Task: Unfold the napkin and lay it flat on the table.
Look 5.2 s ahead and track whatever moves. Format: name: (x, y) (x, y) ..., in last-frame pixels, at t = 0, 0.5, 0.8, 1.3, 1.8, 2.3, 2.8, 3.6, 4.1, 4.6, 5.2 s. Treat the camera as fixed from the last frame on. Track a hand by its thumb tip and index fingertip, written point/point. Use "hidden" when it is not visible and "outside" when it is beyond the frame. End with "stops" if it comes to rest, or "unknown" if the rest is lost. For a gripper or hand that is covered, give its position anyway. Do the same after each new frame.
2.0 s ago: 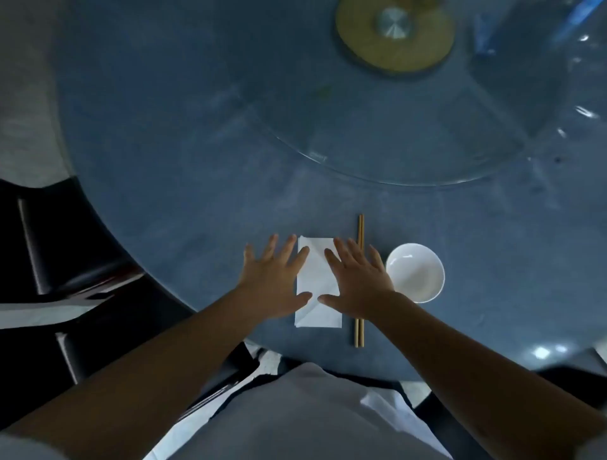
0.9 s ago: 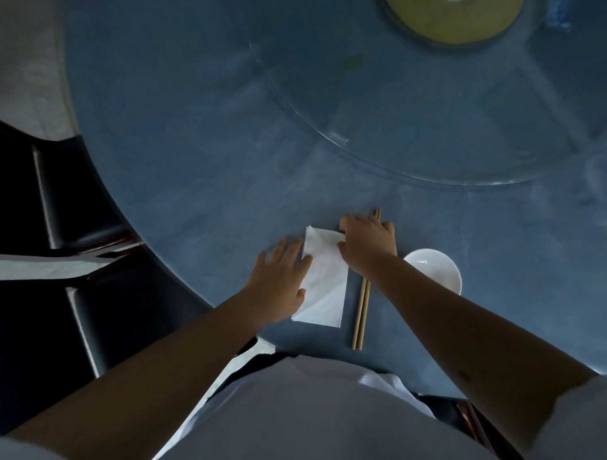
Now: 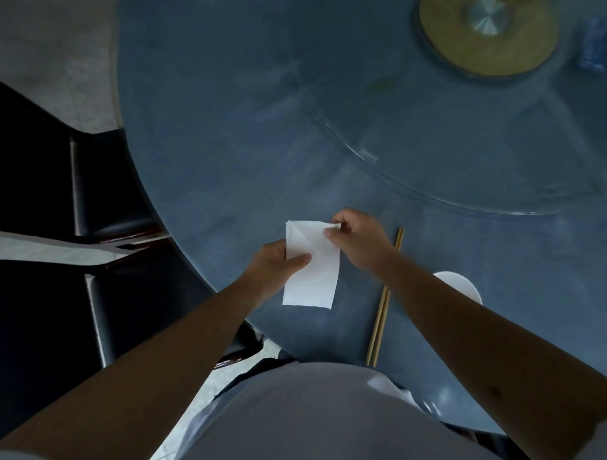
white paper napkin: (312, 265) (298, 269) (299, 272) (302, 271) (301, 259) (298, 262) (303, 241) (298, 251) (296, 251) (297, 261) (295, 259)
left hand: (308, 255)/(310, 255) (277, 257)/(287, 250) (279, 258)/(278, 261) (288, 254)/(292, 247) (282, 243)/(281, 252) (288, 238)/(285, 247) (286, 226)/(287, 230) (256, 229)/(257, 236) (259, 259)/(247, 254) (246, 288)/(242, 282) (297, 268)/(289, 234)
right hand: (328, 230)/(333, 231) (284, 238)/(289, 222) (272, 238)/(270, 224) (286, 235)/(286, 235) (329, 230)/(325, 226) (305, 205)/(306, 223) (319, 216)/(321, 226) (331, 209)/(336, 222) (333, 243)/(342, 248) (341, 279)/(349, 272) (301, 258)/(309, 229)

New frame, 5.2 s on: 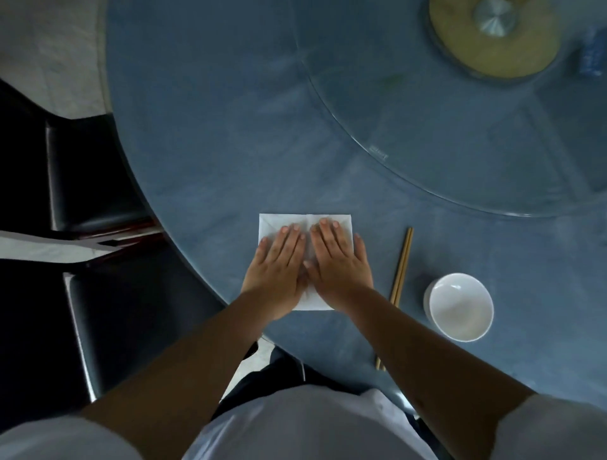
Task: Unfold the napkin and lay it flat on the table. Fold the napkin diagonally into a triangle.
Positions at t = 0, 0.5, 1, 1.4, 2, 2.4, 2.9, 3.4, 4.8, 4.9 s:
white paper napkin: (306, 254) (306, 254) (306, 254) (306, 254) (309, 267) (307, 264) (297, 273) (308, 252) (306, 270) (306, 271)
left hand: (305, 268)/(297, 232) (291, 268)/(272, 225) (280, 281)/(265, 235) (274, 279)/(254, 242) (276, 254)/(267, 262) (266, 239)/(265, 248) (282, 243)/(281, 240) (266, 233)/(261, 242) (267, 263)/(274, 257) (265, 267)/(271, 263)
right hand: (310, 259)/(318, 227) (322, 261)/(344, 226) (326, 275)/(342, 240) (342, 275)/(364, 242) (347, 271)/(350, 266) (337, 245)/(344, 231) (309, 243)/(301, 237) (333, 233)/(344, 237) (336, 268)/(333, 266) (339, 274)/(335, 271)

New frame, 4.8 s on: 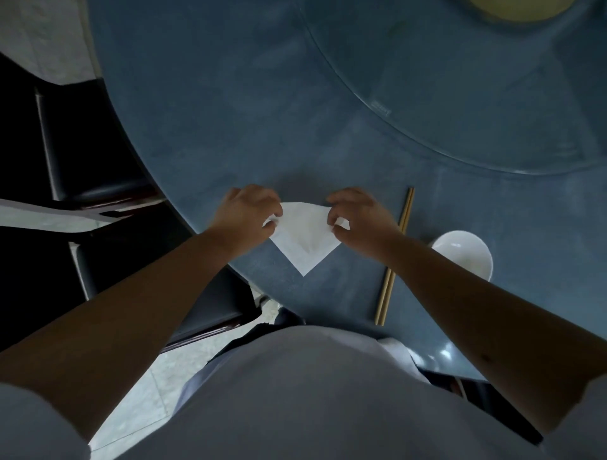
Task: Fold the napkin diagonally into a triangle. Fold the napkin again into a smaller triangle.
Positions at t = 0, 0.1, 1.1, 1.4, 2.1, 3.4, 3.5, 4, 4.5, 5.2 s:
left hand: (266, 224)/(273, 217) (264, 228)/(270, 224) (262, 243)/(260, 237) (277, 264)/(277, 239) (288, 278)/(281, 233) (276, 248)/(247, 211) (281, 253)/(261, 214) (289, 260)/(268, 221) (289, 294)/(287, 250) (259, 220)/(256, 211)
right hand: (336, 228)/(332, 226) (338, 234)/(335, 231) (335, 256)/(330, 248) (323, 269)/(326, 238) (323, 252)/(340, 212) (332, 244)/(352, 206) (327, 256)/(339, 215) (333, 258)/(351, 219) (335, 261)/(345, 226) (310, 221)/(308, 208)

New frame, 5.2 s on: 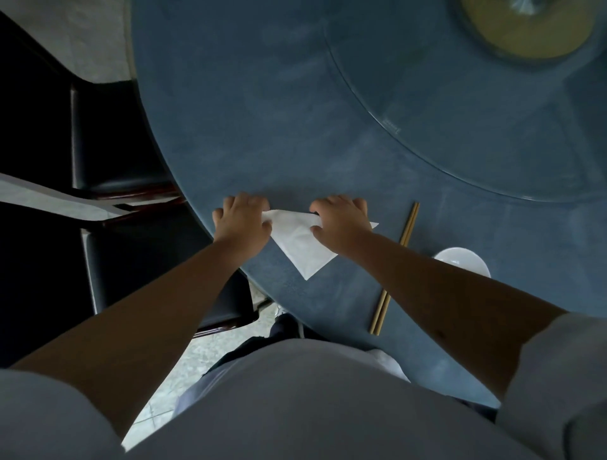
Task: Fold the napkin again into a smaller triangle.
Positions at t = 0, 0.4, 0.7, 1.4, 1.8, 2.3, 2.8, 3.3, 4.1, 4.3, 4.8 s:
white paper napkin: (303, 238) (306, 243) (292, 239) (296, 208) (292, 198) (293, 197) (296, 214) (296, 217) (299, 218) (298, 218) (294, 216)
left hand: (266, 220)/(265, 211) (270, 213)/(274, 210) (277, 207)/(267, 180) (279, 222)/(283, 210) (260, 200)/(252, 210) (279, 190)/(269, 163) (263, 198)/(267, 196) (249, 202)/(255, 206) (246, 204)/(250, 202) (252, 209)/(255, 202) (271, 244)/(266, 201)
right hand: (315, 225)/(314, 213) (287, 226)/(285, 210) (278, 219)/(286, 221) (304, 182)/(308, 186) (298, 167)/(304, 174) (301, 168)/(297, 165) (310, 203)/(306, 198) (323, 241)/(319, 238) (329, 258)/(328, 252) (331, 262)/(328, 257) (319, 269)/(322, 254)

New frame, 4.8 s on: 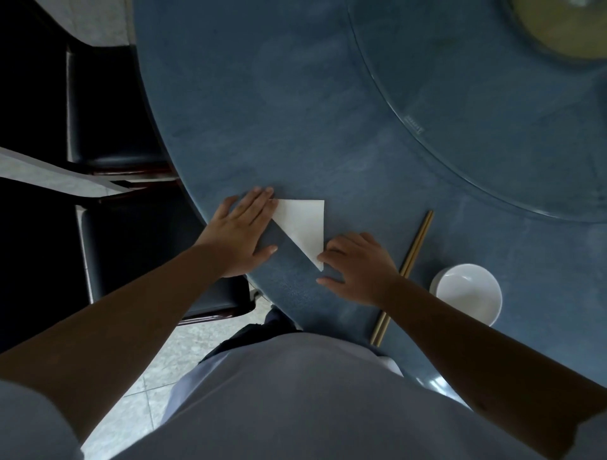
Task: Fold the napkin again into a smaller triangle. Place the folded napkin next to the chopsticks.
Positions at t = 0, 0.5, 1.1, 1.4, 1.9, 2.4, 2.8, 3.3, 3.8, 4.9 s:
white paper napkin: (304, 223) (304, 223) (304, 223) (304, 223) (304, 223) (300, 226) (300, 222) (304, 198) (323, 216) (332, 270)
left hand: (274, 245)/(271, 198) (290, 250)/(277, 209) (291, 241)/(280, 195) (275, 233)/(263, 188) (273, 208)/(259, 187) (261, 198)/(262, 198) (268, 191)/(270, 186) (305, 209)/(310, 193) (312, 211)/(321, 198) (234, 174)/(324, 211)
right hand: (323, 276)/(327, 259) (297, 246)/(310, 209) (293, 290)/(304, 242) (308, 308)/(316, 260) (314, 210)/(324, 189) (307, 208)/(311, 200) (313, 213)/(319, 216) (324, 196)/(324, 204) (306, 234)/(307, 219) (382, 241)/(381, 242)

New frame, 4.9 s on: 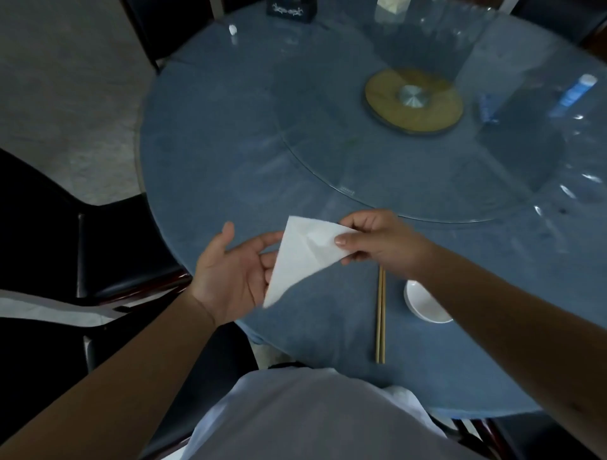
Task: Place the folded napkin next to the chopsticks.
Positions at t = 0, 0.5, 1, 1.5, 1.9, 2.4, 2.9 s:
white paper napkin: (303, 250) (332, 264) (338, 269) (354, 277) (356, 286) (359, 289) (357, 291)
left hand: (240, 221)/(296, 238) (327, 251)/(334, 248) (314, 243)/(337, 253) (355, 251)/(355, 251) (365, 257)/(369, 255) (371, 259)/(371, 260) (374, 258)/(371, 262)
right hand: (334, 242)/(332, 241) (344, 224)/(350, 199) (346, 297)/(346, 300) (365, 311)/(365, 320) (366, 320)/(366, 328) (366, 320)/(360, 327) (368, 326)/(362, 334)

